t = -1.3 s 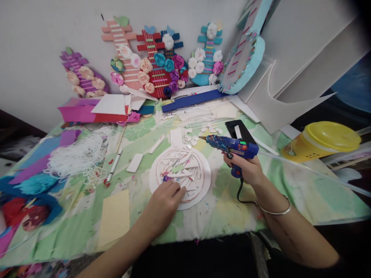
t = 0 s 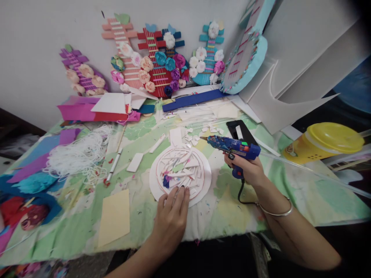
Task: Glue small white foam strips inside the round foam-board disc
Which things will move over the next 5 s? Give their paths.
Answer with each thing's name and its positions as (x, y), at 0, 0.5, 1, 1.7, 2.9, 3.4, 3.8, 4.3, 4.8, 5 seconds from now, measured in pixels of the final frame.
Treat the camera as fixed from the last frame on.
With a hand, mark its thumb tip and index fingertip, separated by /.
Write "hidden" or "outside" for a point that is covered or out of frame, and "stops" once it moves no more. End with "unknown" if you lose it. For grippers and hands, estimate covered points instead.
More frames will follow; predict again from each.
blue hot glue gun: (235, 147) (234, 147) (234, 147) (218, 171) (213, 174) (215, 172) (216, 173) (218, 174) (221, 169) (221, 169)
left hand: (181, 204)/(189, 191) (178, 200)/(185, 191) (180, 193)/(186, 188) (181, 197)/(186, 192) (178, 194)/(185, 190) (181, 196)/(186, 188) (183, 198)/(186, 189) (181, 199)/(185, 187) (184, 201)/(188, 188) (172, 199)/(176, 188)
right hand: (230, 155)/(231, 164) (230, 156)/(232, 164) (228, 156)/(231, 163) (218, 180)/(218, 179) (214, 183)/(213, 187) (216, 180)/(215, 184) (217, 181)/(218, 185) (220, 183)/(219, 186) (222, 177)/(222, 182) (222, 177)/(222, 181)

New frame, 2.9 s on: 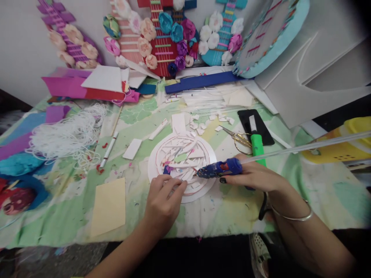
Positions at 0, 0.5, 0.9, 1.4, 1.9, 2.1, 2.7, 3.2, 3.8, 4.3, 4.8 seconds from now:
blue hot glue gun: (222, 169) (226, 167) (227, 168) (228, 169) (233, 165) (233, 164) (251, 144) (256, 140) (256, 139) (254, 138) (248, 135)
long white foam strip: (182, 164) (182, 164) (182, 164) (182, 164) (182, 164) (182, 164) (186, 161) (185, 161) (184, 162) (183, 162) (182, 151)
left hand: (180, 188)/(188, 184) (184, 190)/(189, 182) (185, 193)/(190, 183) (183, 194)/(189, 181) (187, 196)/(192, 183) (173, 194)/(179, 182) (186, 170)/(193, 166) (187, 166)/(192, 165) (185, 162)/(188, 162) (181, 161)/(188, 159) (178, 156)/(183, 151)
right hand: (223, 180)/(221, 184) (226, 176)/(224, 181) (228, 178)/(227, 182) (231, 180)/(228, 183) (235, 175)/(233, 179) (235, 174)/(233, 178) (248, 153)/(243, 160) (251, 149)/(246, 158) (251, 147)/(243, 155) (250, 147)/(243, 154) (241, 143)/(238, 148)

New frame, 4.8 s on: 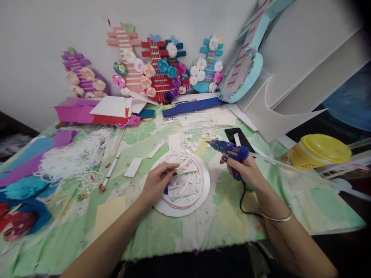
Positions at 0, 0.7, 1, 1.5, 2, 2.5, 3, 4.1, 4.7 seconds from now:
blue hot glue gun: (231, 151) (218, 163) (219, 162) (218, 170) (205, 175) (208, 180) (200, 191) (241, 181) (242, 178)
long white foam strip: (179, 167) (165, 173) (165, 172) (169, 176) (170, 179) (170, 179) (169, 177) (185, 176) (186, 173)
left hand: (174, 172)/(178, 167) (168, 170)/(169, 164) (166, 168)/(167, 162) (170, 172)/(170, 168) (171, 176)/(173, 170) (171, 174)/(171, 169) (171, 174)/(172, 171) (182, 182)/(187, 179) (179, 176)/(184, 176)
right hand: (225, 158)/(225, 162) (224, 173)/(224, 165) (225, 172)/(225, 165) (214, 180)/(212, 181) (200, 185)/(196, 183) (203, 190)/(202, 193) (196, 203)/(195, 204) (234, 190)/(233, 199) (235, 186)/(230, 190)

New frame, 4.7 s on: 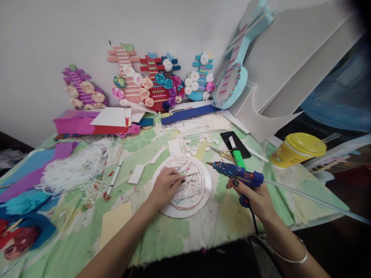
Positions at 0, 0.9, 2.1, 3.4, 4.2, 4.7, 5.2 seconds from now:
blue hot glue gun: (239, 175) (217, 178) (217, 171) (233, 168) (230, 169) (222, 171) (206, 161)
thin white foam strip: hidden hidden hidden hidden (185, 166) (180, 164) (174, 154)
left hand: (182, 178)/(187, 178) (188, 169)/(190, 172) (186, 166)/(190, 168) (183, 168)/(193, 167) (184, 170)/(188, 170) (181, 166)/(182, 162) (172, 157)/(172, 152)
right hand: (234, 182)/(230, 186) (215, 183)/(214, 186) (214, 177)/(210, 176) (229, 173)/(229, 180) (225, 174)/(225, 181) (218, 177)/(218, 184) (202, 168)/(197, 168)

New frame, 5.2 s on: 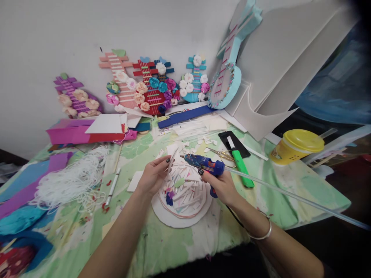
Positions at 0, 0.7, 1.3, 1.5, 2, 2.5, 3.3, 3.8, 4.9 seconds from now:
blue hot glue gun: (205, 164) (198, 166) (198, 173) (202, 168) (198, 174) (227, 156) (231, 157) (230, 159) (210, 174)
thin white foam strip: (172, 159) (171, 165) (171, 166) (172, 166) (171, 168) (178, 176) (182, 178) (174, 174) (178, 171)
left hand: (170, 162)/(170, 157) (173, 164)/(173, 160) (173, 165)/(172, 160) (174, 166)/(173, 161) (174, 165)/(173, 161) (179, 175)/(180, 173) (179, 180)/(186, 181) (172, 174)/(176, 176) (177, 173)/(176, 171)
right hand: (201, 172)/(196, 172) (193, 174)/(193, 179) (193, 182)/(197, 187) (197, 176)/(199, 180) (194, 183)/(201, 189) (221, 163)/(219, 169) (226, 162)/(222, 168) (224, 163)/(221, 169) (206, 182)/(203, 179)

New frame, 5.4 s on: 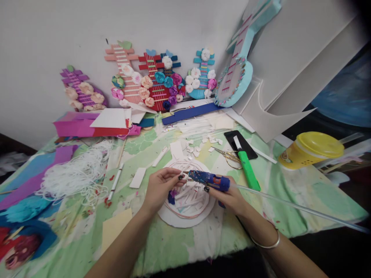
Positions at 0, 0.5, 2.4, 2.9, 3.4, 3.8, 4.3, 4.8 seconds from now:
blue hot glue gun: (210, 180) (215, 175) hidden (226, 168) (224, 168) (224, 168) (224, 172) (220, 176)
short white foam strip: hidden hidden hidden hidden hidden (177, 153) (190, 169) (187, 165)
left hand: (183, 175)/(180, 173) (181, 176)/(179, 174) (167, 179)/(180, 176) (172, 180)/(185, 174) (176, 152)/(173, 155) (177, 153)/(176, 156) (192, 169)/(193, 171) (188, 166)/(189, 166)
right hand: (206, 188)/(207, 192) (211, 182)/(209, 187) unknown

